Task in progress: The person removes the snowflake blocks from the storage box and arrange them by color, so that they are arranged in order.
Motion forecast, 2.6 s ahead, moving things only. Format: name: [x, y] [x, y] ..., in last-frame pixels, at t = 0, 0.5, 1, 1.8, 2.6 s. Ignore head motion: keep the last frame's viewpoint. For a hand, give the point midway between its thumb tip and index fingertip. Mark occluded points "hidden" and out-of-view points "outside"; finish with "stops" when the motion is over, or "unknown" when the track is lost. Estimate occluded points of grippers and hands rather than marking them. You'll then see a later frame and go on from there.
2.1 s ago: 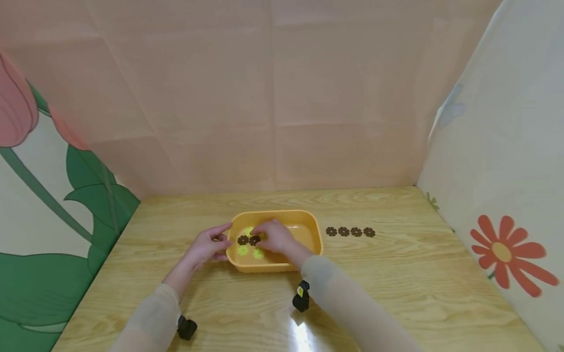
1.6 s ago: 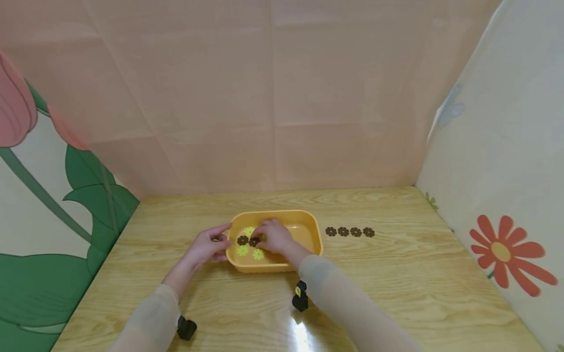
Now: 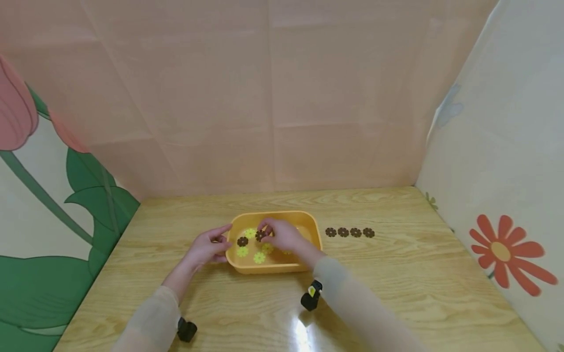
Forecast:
brown snowflake block: [261, 236] [315, 224] [379, 230] stops
right hand: [270, 236] [327, 226] [390, 229] [393, 233] [396, 225]

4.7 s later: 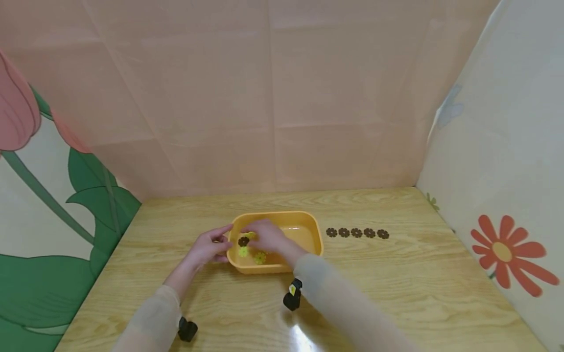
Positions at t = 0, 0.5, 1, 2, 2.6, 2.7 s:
brown snowflake block: [243, 242] [243, 242] [246, 245] [248, 244] [271, 232] [279, 230]
right hand: [254, 238] [254, 242] [255, 246] [258, 246] [281, 235] [290, 233]

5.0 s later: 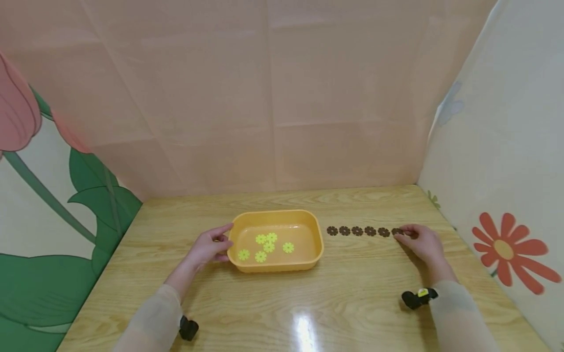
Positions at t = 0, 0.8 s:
right hand: [409, 232] [392, 226]

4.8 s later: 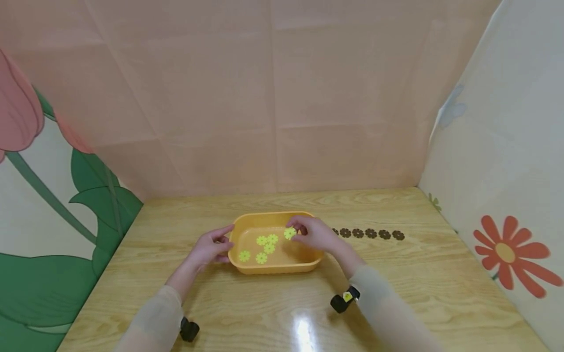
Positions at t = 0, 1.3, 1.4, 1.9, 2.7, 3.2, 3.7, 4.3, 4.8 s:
yellow snowflake block: [290, 233] [339, 250] stops
right hand: [300, 233] [347, 251] [348, 252] [348, 254] [341, 234] [306, 231] [287, 233] [282, 238] [282, 241]

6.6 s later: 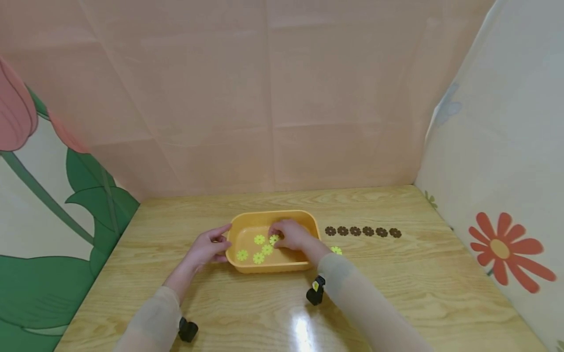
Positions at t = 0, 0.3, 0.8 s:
yellow snowflake block: [274, 240] [273, 238] [278, 227]
right hand: [283, 243] [281, 243] [285, 230]

